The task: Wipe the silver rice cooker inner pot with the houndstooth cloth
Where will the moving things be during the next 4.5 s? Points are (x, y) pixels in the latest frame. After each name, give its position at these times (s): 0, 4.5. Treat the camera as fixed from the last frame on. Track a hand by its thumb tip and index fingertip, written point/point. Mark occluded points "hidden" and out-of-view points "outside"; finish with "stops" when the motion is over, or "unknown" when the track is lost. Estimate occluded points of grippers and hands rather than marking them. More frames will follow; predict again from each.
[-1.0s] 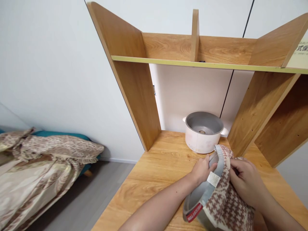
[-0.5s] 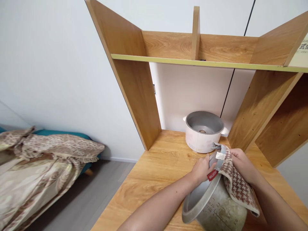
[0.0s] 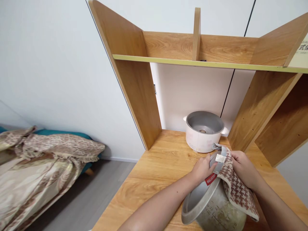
silver rice cooker inner pot: (215, 201) (216, 185)
left hand: (216, 164)/(212, 159) (212, 157)/(209, 159)
right hand: (222, 155)/(230, 168) (243, 208)/(227, 149)

